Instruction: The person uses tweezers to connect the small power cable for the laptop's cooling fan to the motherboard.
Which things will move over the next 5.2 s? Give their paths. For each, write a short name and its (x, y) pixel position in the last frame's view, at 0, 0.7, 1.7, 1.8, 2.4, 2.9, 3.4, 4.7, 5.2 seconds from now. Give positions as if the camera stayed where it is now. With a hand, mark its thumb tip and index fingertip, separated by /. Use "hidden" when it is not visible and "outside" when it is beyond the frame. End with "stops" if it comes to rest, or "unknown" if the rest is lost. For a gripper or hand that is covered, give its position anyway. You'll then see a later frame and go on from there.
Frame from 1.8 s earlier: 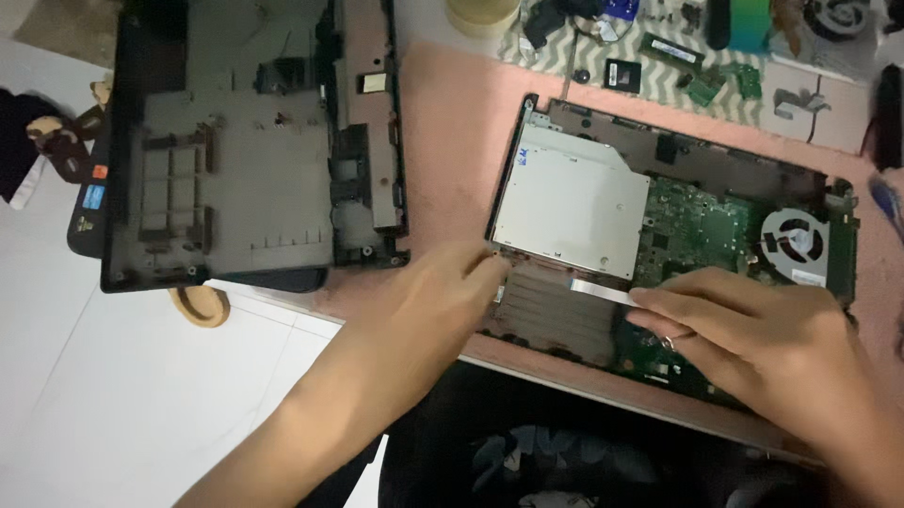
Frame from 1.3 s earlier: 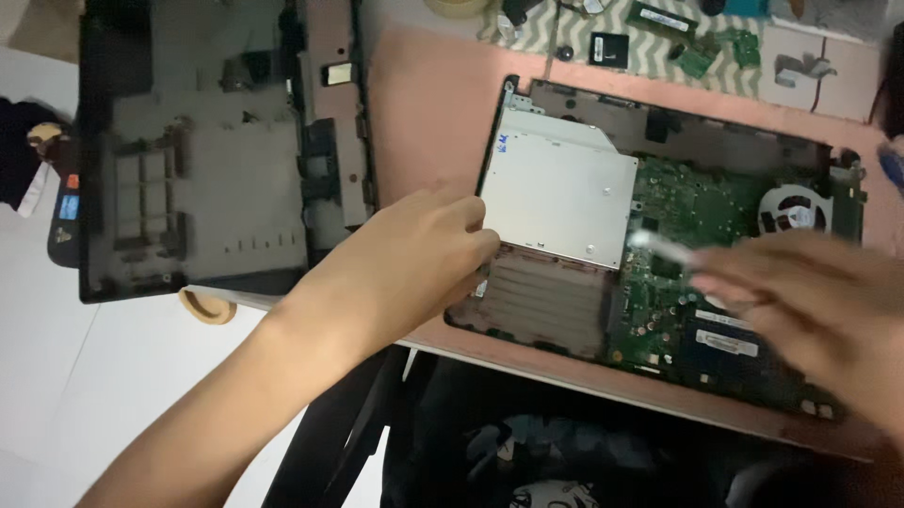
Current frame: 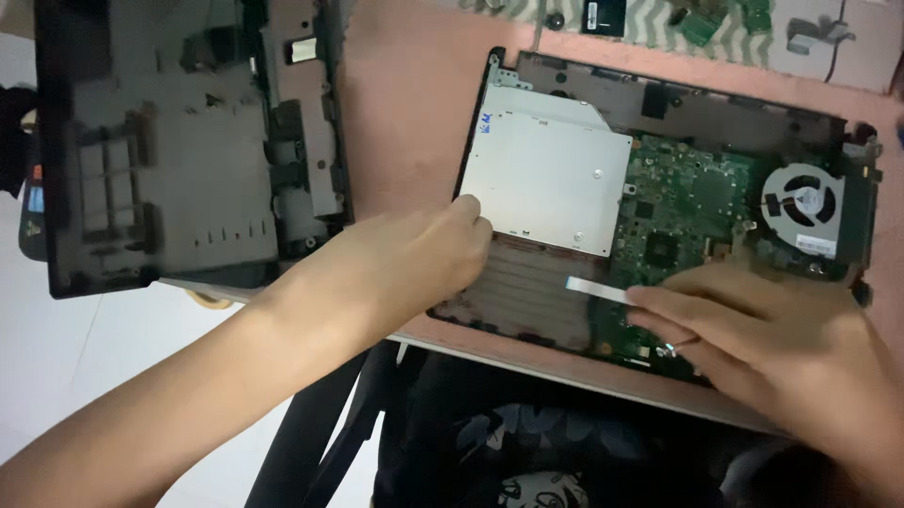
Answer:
white ribbon cable with blue tip: (605, 291) (525, 267) (494, 259) (493, 257) (476, 253) (469, 252) (467, 255) hidden hidden
thin silver screwdriver: (675, 347) (592, 318) (559, 309) (556, 307) (531, 296) (508, 284) (510, 272) (484, 286) (497, 325)
left hand: (424, 239)/(390, 287) (441, 327)/(454, 299) (433, 316)/(436, 302) (433, 320)/(443, 297) (436, 310)/(443, 290) (436, 311)/(445, 284) (442, 320)/(450, 285) (438, 317)/(445, 287) (436, 307)/(436, 268)
right hand: (657, 350)/(636, 288) (594, 317)/(546, 274) (550, 305)/(513, 273) (546, 298)/(514, 273) (529, 290)/(486, 259) (493, 276)/(478, 250) (476, 267)/(474, 256) (470, 275)/(460, 266) (485, 287)/(470, 284)

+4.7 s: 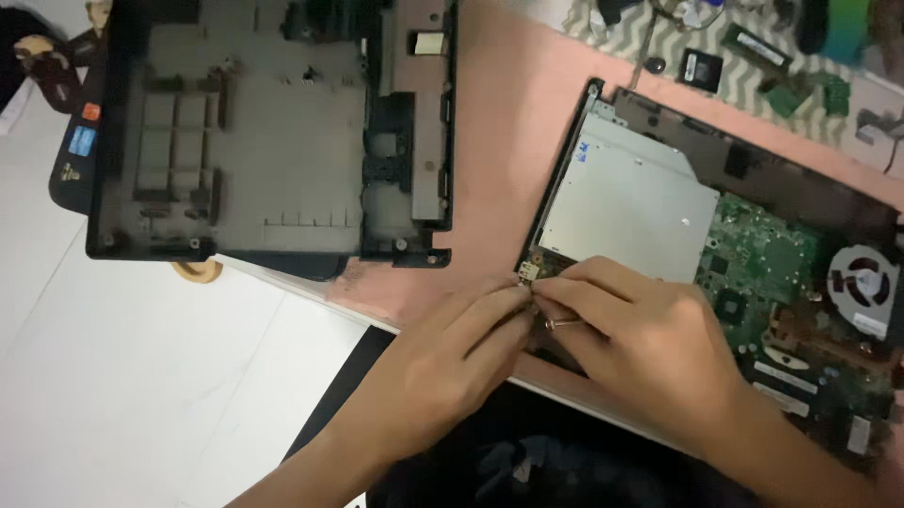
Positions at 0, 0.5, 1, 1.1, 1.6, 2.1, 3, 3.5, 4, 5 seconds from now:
white ribbon cable with blue tip: hidden hidden hidden (545, 340) (566, 323) (558, 287) (549, 286) stops
thin silver screwdriver: (564, 323) (579, 365) (601, 373) (602, 371) (614, 340) (596, 303) (587, 309) stops
left hand: (524, 350)/(531, 319) (523, 340)/(533, 300) (528, 369)/(540, 339) (527, 372)/(543, 344) (538, 354)/(535, 325) (528, 332)/(523, 315) stops
right hand: (549, 309)/(539, 298) (570, 325)/(553, 319) (557, 365)/(551, 332) (555, 369)/(550, 327) (581, 355)/(568, 319) (566, 309)/(562, 285) (561, 307)/(558, 290) (568, 310)/(559, 291) (567, 313)/(559, 293) (565, 305)/(555, 290)

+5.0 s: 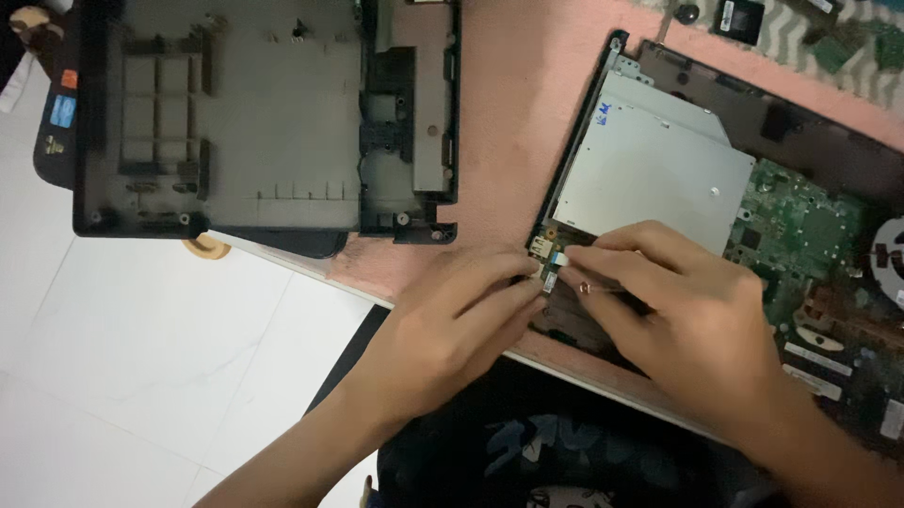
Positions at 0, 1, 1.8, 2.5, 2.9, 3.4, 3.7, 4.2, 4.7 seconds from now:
white ribbon cable with blue tip: (561, 260) (562, 263) (568, 265) (609, 348) (638, 360) (540, 315) (670, 349) (686, 403) (685, 419)
thin silver screwdriver: (599, 289) (594, 293) (603, 297) (860, 274) outside outside stops
small metal tweezers: hidden hidden hidden outside outside outside outside outside (763, 371)
left hand: (540, 308)/(536, 290) (543, 307)/(535, 288) (543, 315)/(542, 286) (523, 319)/(538, 305) (572, 314)/(594, 307) (462, 284)/(487, 277) (578, 329)/(603, 289) (631, 327)/(653, 324) (658, 355)/(672, 356)
right hand: (580, 282)/(569, 266) (581, 292)/(573, 269) (583, 295)/(582, 268) (821, 288)/(798, 290) outside outside outside outside (727, 384)/(727, 339)

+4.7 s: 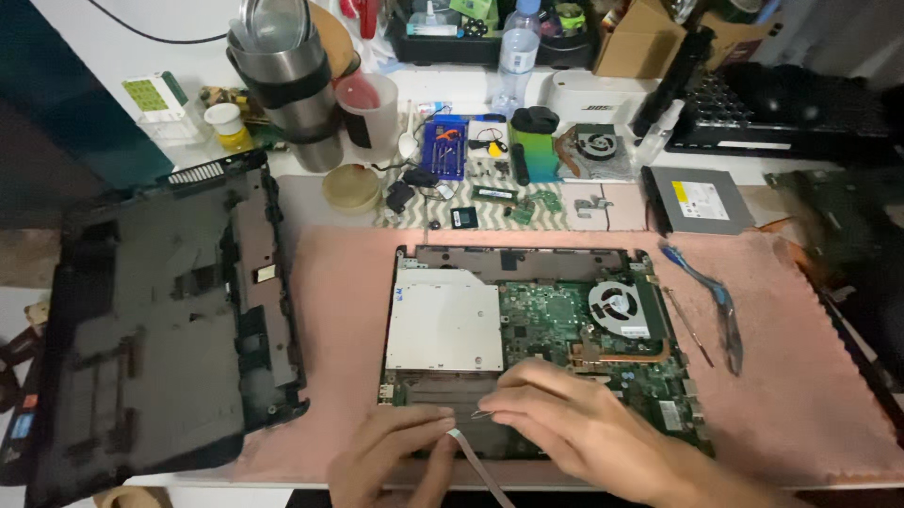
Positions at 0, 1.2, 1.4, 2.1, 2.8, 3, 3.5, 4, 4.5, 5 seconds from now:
white ribbon cable with blue tip: (482, 470) (458, 424) (448, 407) (458, 397) (466, 403) (467, 404) (472, 411) (463, 414) (475, 407) (474, 386)
small metal tweezers: (484, 413) (487, 431) (480, 415) (458, 379) (475, 364) (471, 364) (459, 367) (463, 373) (467, 366) (463, 353)
left hand: (451, 432)/(456, 429) (447, 459)/(455, 425) (442, 425)/(448, 412) (431, 403)/(440, 413) (441, 411)/(455, 408) (446, 415)/(458, 411) (447, 416)/(457, 416) (448, 418)/(455, 416) (452, 420)/(457, 422) (447, 417)/(443, 394)
right hand: (502, 434)/(478, 404) (482, 444)/(457, 430) (475, 422)/(452, 409) (479, 387)/(442, 373) (491, 382)/(443, 394) (489, 382)/(445, 392) (459, 386)/(463, 395) (479, 385)/(471, 406) (469, 387)/(482, 399) (469, 380)/(463, 390)

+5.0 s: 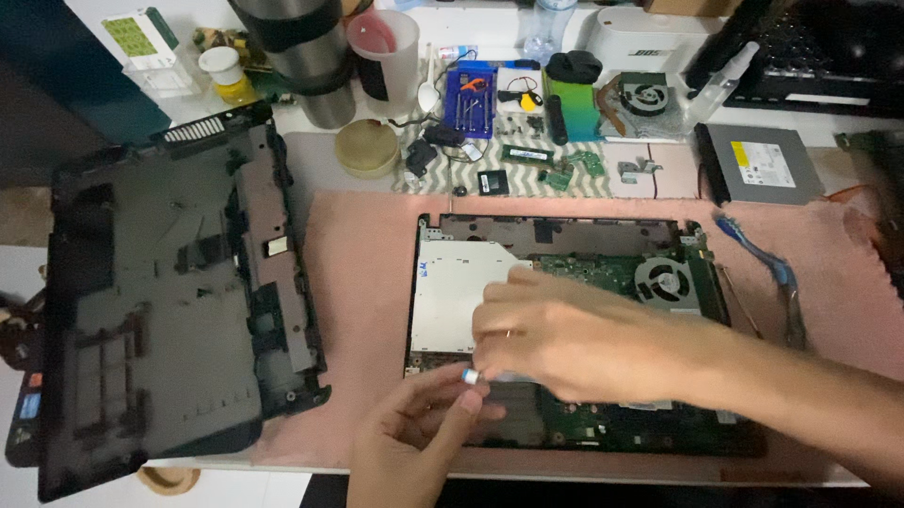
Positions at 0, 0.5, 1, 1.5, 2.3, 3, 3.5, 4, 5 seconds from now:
white ribbon cable with blue tip: (508, 377) (536, 359) (508, 384) (483, 387) (480, 395) (487, 383) (492, 393) (449, 383) (504, 419)
small metal tweezers: (499, 343) (496, 326) (463, 373) (439, 381) (435, 383) (438, 381) (439, 383) (436, 385) (459, 398)
left hand: (475, 404)/(470, 378) (443, 393)/(431, 353) (456, 422)/(433, 365) (438, 409)/(416, 348) (426, 407)/(411, 364) (405, 401)/(407, 423) (430, 415)/(440, 391) (428, 409)/(429, 381) (441, 412)/(443, 410)
right hand: (503, 370)/(497, 382) (505, 342)/(497, 343) (477, 375)/(464, 382) (449, 378)/(437, 380) (441, 377)/(429, 387) (443, 380)/(443, 383) (440, 376)/(441, 373) (437, 379)/(449, 384) (470, 395)/(455, 390)

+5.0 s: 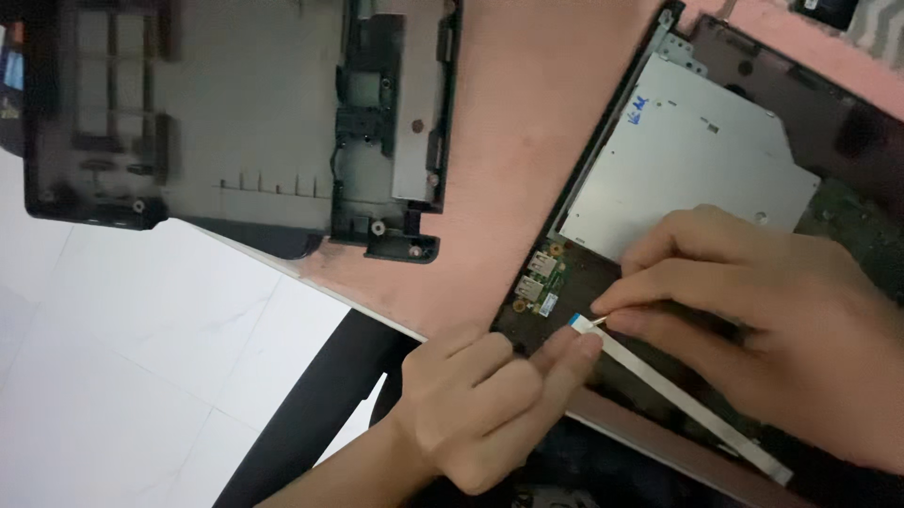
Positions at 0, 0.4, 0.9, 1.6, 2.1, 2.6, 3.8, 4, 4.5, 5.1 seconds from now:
white ribbon cable with blue tip: (678, 398) (668, 404) (637, 323) (642, 346) (645, 324) (651, 335) (649, 336) (640, 329) (660, 346) (670, 352)
small metal tweezers: (602, 320) (602, 326) (592, 288) (603, 283) (594, 279) (592, 283) (589, 283) (589, 282) (591, 281) (595, 285)
left hand: (579, 333)/(597, 345) (582, 332)/(595, 353) (574, 337)/(586, 320) (660, 395)/(664, 388) (643, 344)/(666, 355) (645, 347)/(663, 369) (648, 347)/(660, 374) (647, 354)/(660, 380) (647, 335)/(660, 376) (649, 336)/(661, 377)
right hand: (623, 327)/(598, 306) (623, 326)/(599, 308) (617, 296)/(604, 271) (638, 298)/(614, 265) (627, 273)/(616, 263) (619, 287)/(613, 275) (612, 284)/(612, 271) (625, 301)/(606, 260) (618, 289)/(607, 269) (637, 297)/(611, 282)

